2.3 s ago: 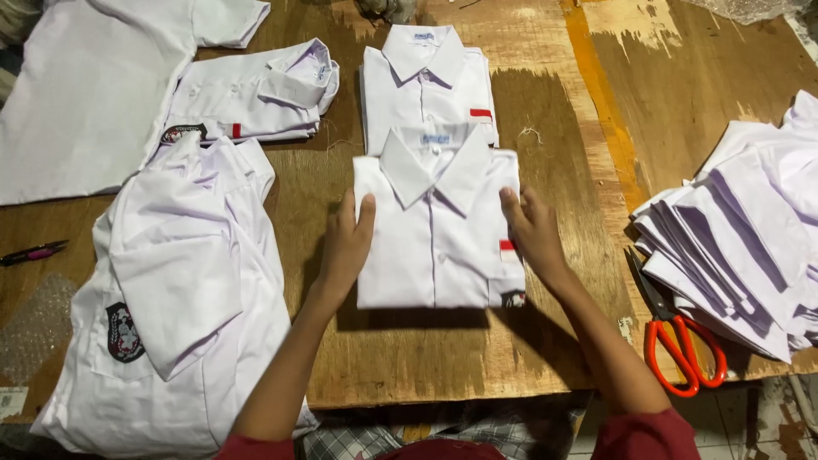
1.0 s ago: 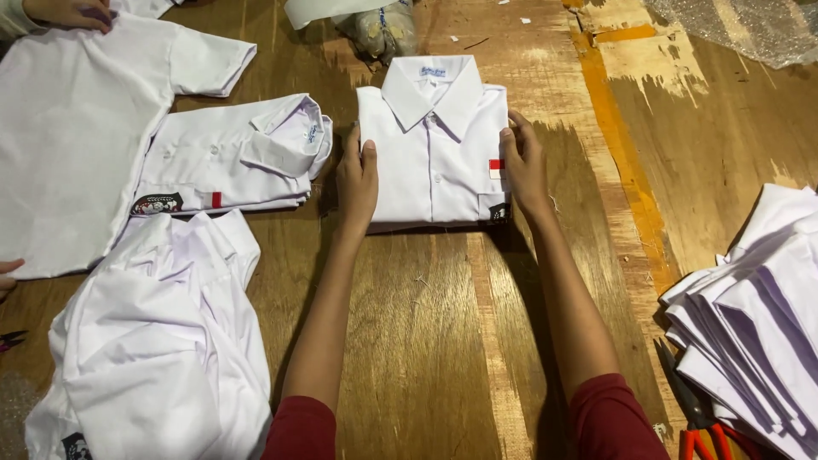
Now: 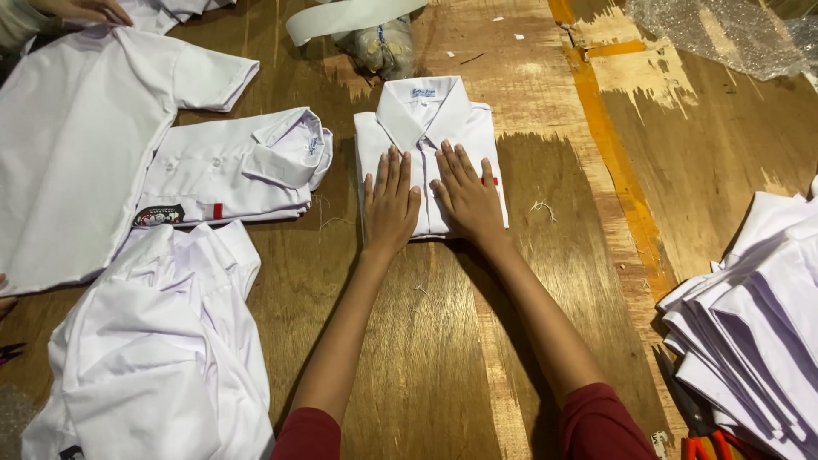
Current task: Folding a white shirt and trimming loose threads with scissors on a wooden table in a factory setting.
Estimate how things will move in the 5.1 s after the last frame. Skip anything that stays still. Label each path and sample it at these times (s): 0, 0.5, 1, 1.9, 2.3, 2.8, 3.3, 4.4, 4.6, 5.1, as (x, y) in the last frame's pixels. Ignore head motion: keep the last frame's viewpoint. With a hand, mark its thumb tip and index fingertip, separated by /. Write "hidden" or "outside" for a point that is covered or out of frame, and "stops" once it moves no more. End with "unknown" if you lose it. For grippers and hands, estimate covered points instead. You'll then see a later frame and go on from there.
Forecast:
unbuttoned white short-sleeved shirt: (160, 355) (160, 355) (160, 355) (160, 355) (160, 355) (160, 355) (160, 355) (234, 406) (278, 415) (432, 416)
left hand: (415, 187)/(408, 152) (414, 200)/(407, 165) (434, 347)/(427, 302) outside/(440, 450) outside/(440, 449) outside outside outside outside outside
right hand: (432, 184)/(435, 153) (445, 183)/(442, 162) (440, 333)/(436, 292) outside/(448, 446) outside/(448, 445) outside (199, 420)/(197, 376) (237, 379)/(258, 361) (348, 370)/(350, 345) (592, 315)/(601, 299)

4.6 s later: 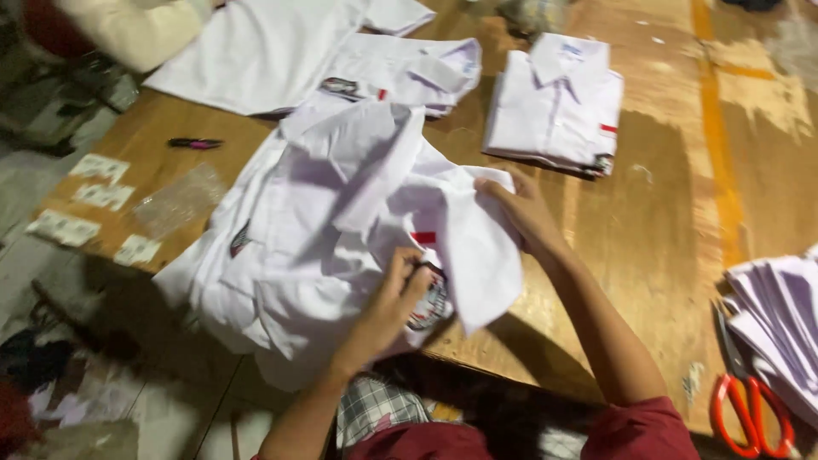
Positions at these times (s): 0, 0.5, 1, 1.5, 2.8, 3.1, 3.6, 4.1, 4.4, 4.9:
unbuttoned white short-sleeved shirt: (377, 249) (503, 303) (521, 310) (532, 307) (524, 302) (524, 303) (520, 303) (524, 299) stops
left hand: (430, 280)/(430, 266) (631, 351)/(627, 317) (491, 249)/(500, 204) (504, 261)/(493, 256) (468, 179)/(456, 166) (525, 241)/(529, 203) (527, 221)/(527, 191) (535, 232)/(526, 195) (540, 236)/(533, 189) (485, 167)/(483, 170)
right hand: (478, 184)/(480, 175) (669, 230)/(679, 222) (657, 250)/(655, 242) (579, 273)/(587, 260) (682, 275)/(679, 251) (563, 275)/(593, 230) (589, 204)/(592, 200) (631, 205)/(622, 218) (642, 212)/(621, 223) (650, 208)/(635, 229)

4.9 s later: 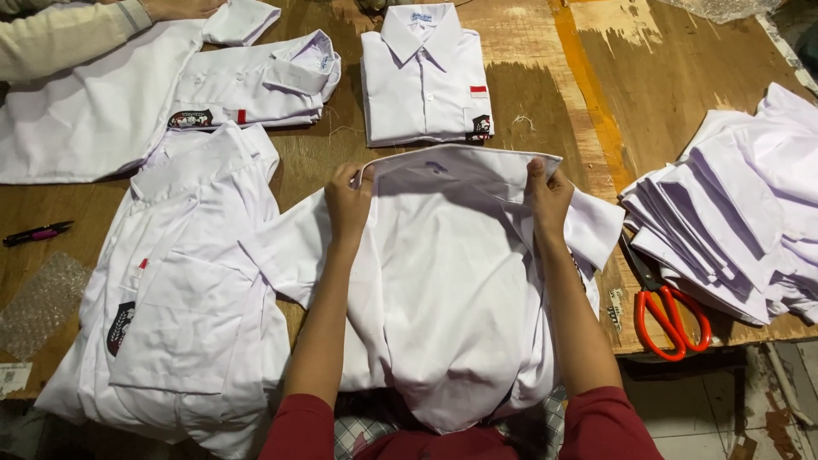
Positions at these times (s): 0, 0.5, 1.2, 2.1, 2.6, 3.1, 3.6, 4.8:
unbuttoned white short-sleeved shirt: (447, 281) (446, 289) (449, 291) (440, 294) (440, 294) (439, 295) (443, 295) (436, 298)
left hand: (369, 165)/(369, 169) (362, 169)/(363, 175) (440, 208)/(442, 169) (431, 193)/(435, 187) (408, 195)/(414, 181) (407, 197)/(400, 190) (365, 203)/(334, 157) (378, 202)/(376, 188)
right hand: (537, 158)/(531, 182) (523, 161)/(525, 185) (530, 173)/(523, 163) (456, 200)/(449, 190) (470, 189)/(461, 181) (476, 190)/(470, 183) (456, 196)/(451, 176) (380, 192)/(383, 194)

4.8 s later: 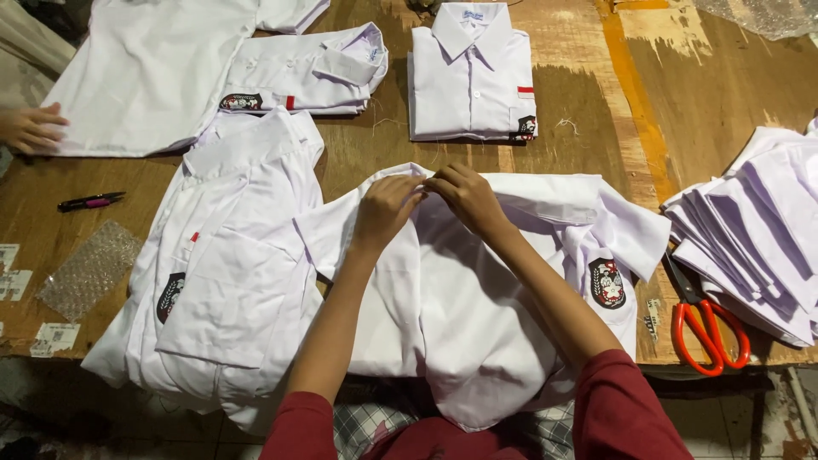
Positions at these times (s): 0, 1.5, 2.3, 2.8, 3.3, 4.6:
unbuttoned white short-sleeved shirt: (476, 294) (480, 288) (485, 273) (479, 286) stops
left hand: (423, 194)/(424, 181) (387, 182)/(369, 174) (371, 139)/(359, 122) (385, 170)/(378, 169) (475, 203)/(490, 176) (474, 207)/(478, 176)
right hand: (428, 184)/(430, 186) (563, 187)/(571, 178) (620, 144)/(613, 155) (567, 179)/(579, 178) (495, 199)/(500, 180) (536, 180)/(531, 180)

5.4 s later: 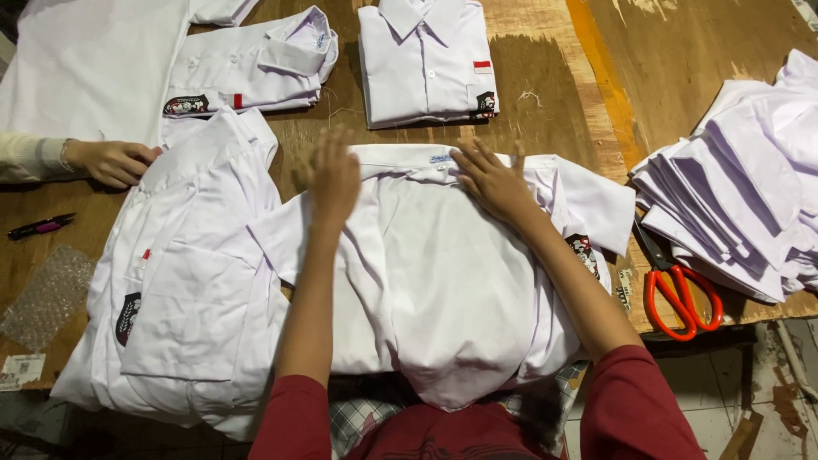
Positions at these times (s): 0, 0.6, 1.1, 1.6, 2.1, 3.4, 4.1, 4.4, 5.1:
unbuttoned white short-sleeved shirt: (454, 271) (456, 268) (453, 268) (454, 269) (456, 268) (445, 273) (439, 246) (439, 253) (447, 254)
left hand: (351, 158)/(352, 133) (324, 155)/(327, 169) (311, 147)/(316, 158) (448, 189)/(462, 174) (459, 188)/(464, 174) (416, 168)/(395, 140) (402, 112)/(396, 88) (461, 150)/(451, 146) (439, 164)/(441, 162)
right hand: (457, 177)/(449, 152) (469, 167)/(475, 144) (496, 148)/(486, 141) (554, 179)/(562, 161) (534, 228)/(561, 223) (482, 170)/(496, 160) (465, 127)/(475, 124) (464, 154)/(471, 137) (457, 266)/(471, 234)

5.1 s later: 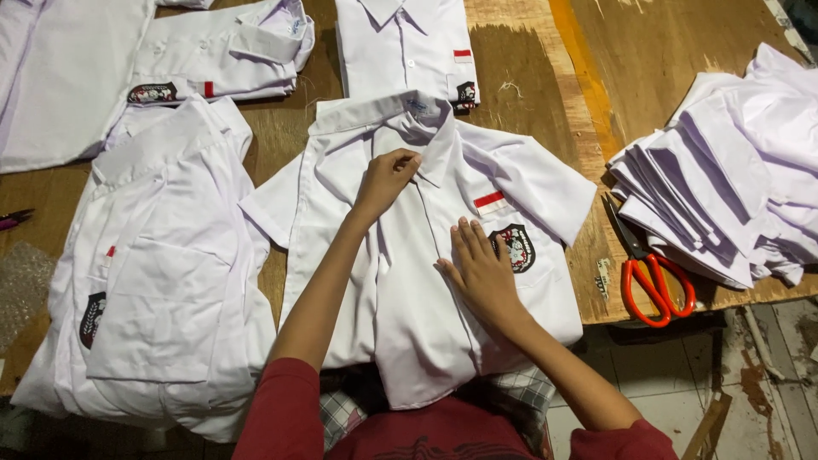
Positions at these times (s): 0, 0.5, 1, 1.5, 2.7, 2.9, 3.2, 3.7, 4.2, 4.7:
left hand: (419, 158)/(421, 156) (420, 163)/(421, 159) (421, 161)/(419, 159) (418, 163)/(415, 166) (419, 180)/(420, 188) (417, 186)/(419, 198) (410, 187)/(409, 192) (407, 189)/(410, 176) (419, 192)/(425, 178) (478, 235)/(474, 224)
right hand: (438, 261)/(453, 228) (450, 156)/(456, 141) (425, 193)/(438, 193) (420, 206)/(424, 203) (430, 147)/(425, 142) (423, 147)/(417, 136) (416, 154)/(418, 148) (418, 157)/(418, 150) (472, 213)/(464, 207) (616, 279)/(612, 270)

